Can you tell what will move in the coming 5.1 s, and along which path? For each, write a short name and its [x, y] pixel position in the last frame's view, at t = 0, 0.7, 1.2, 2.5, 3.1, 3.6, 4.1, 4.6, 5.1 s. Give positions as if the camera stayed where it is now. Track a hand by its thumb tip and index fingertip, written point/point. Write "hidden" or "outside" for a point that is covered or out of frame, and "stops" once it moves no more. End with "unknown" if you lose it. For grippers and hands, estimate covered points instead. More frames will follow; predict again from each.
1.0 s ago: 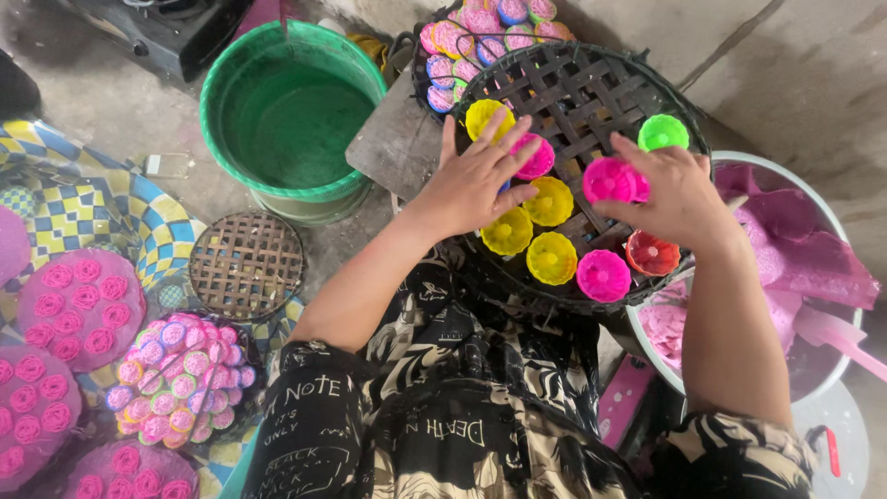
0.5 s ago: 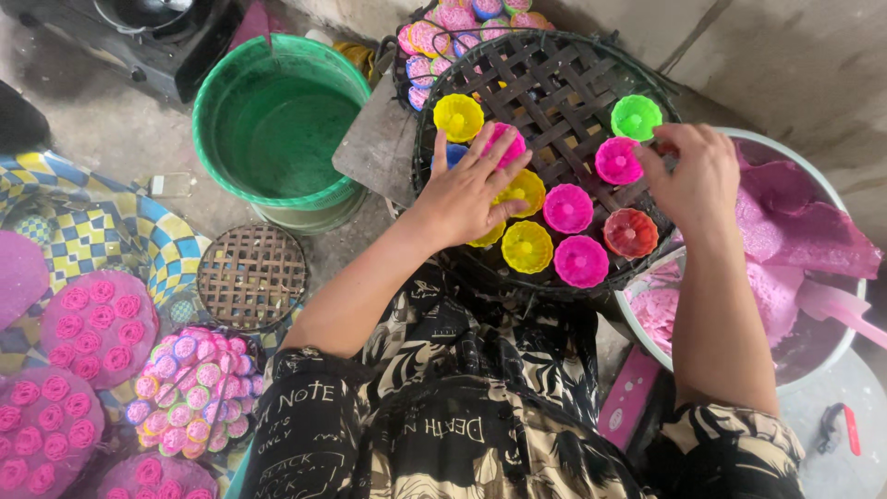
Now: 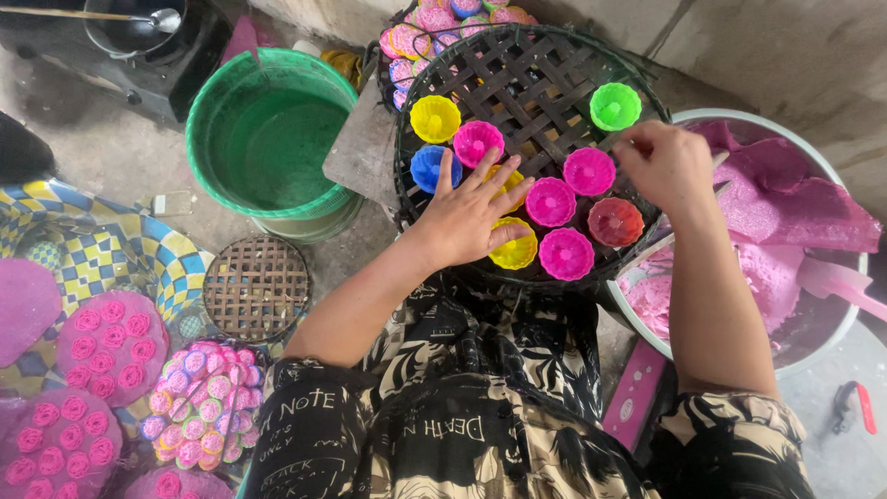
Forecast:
green plastic mold: [614, 107] [641, 181] stops
wooden dough press with metal cylinder: [665, 238] [665, 238] [687, 215] [571, 229] [518, 176] [501, 161] [488, 174] [470, 176] [499, 129]
left hand: [524, 235]/[527, 179] [397, 241]/[371, 180] [415, 235]/[383, 173] outside [342, 20]/outside [342, 2]/outside [334, 19]/outside [323, 12]/outside [508, 143]/[494, 115]
right hand: [621, 151]/[626, 139] [669, 182]/[668, 164] [653, 206]/[675, 201] [692, 252]/[602, 259] [650, 198]/[627, 239] [627, 192]/[620, 207] [606, 213]/[599, 225] [586, 220]/[575, 232] [584, 153]/[583, 168]

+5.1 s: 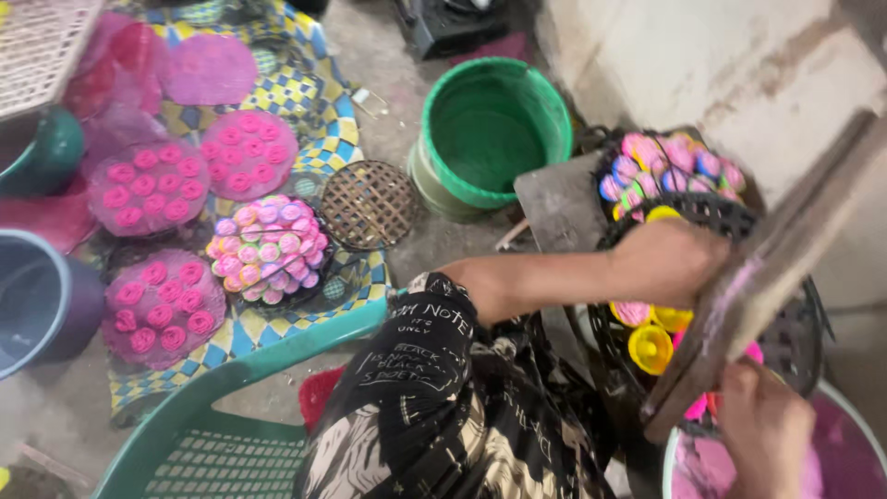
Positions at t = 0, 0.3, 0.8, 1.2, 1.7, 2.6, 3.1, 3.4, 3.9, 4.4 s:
wooden dough press with metal cylinder: [741, 294] [772, 361] [734, 333] [707, 313] [606, 228] [667, 279] [657, 280] [667, 307] [743, 481] [747, 467]
left hand: [703, 297]/[712, 273] [710, 359]/[728, 340] [710, 318]/[718, 299] [733, 313]/[746, 297] [591, 220]/[601, 199] [658, 267]/[665, 242] [646, 275]/[658, 247] [678, 350]/[700, 323] [736, 478]/[766, 482] [740, 451]/[749, 442]
right hand: [751, 351]/[736, 359] [509, 300]/[497, 261] [426, 303]/[375, 254] [479, 263]/[456, 256] [766, 485]/[774, 485] outside outside outside outside outside

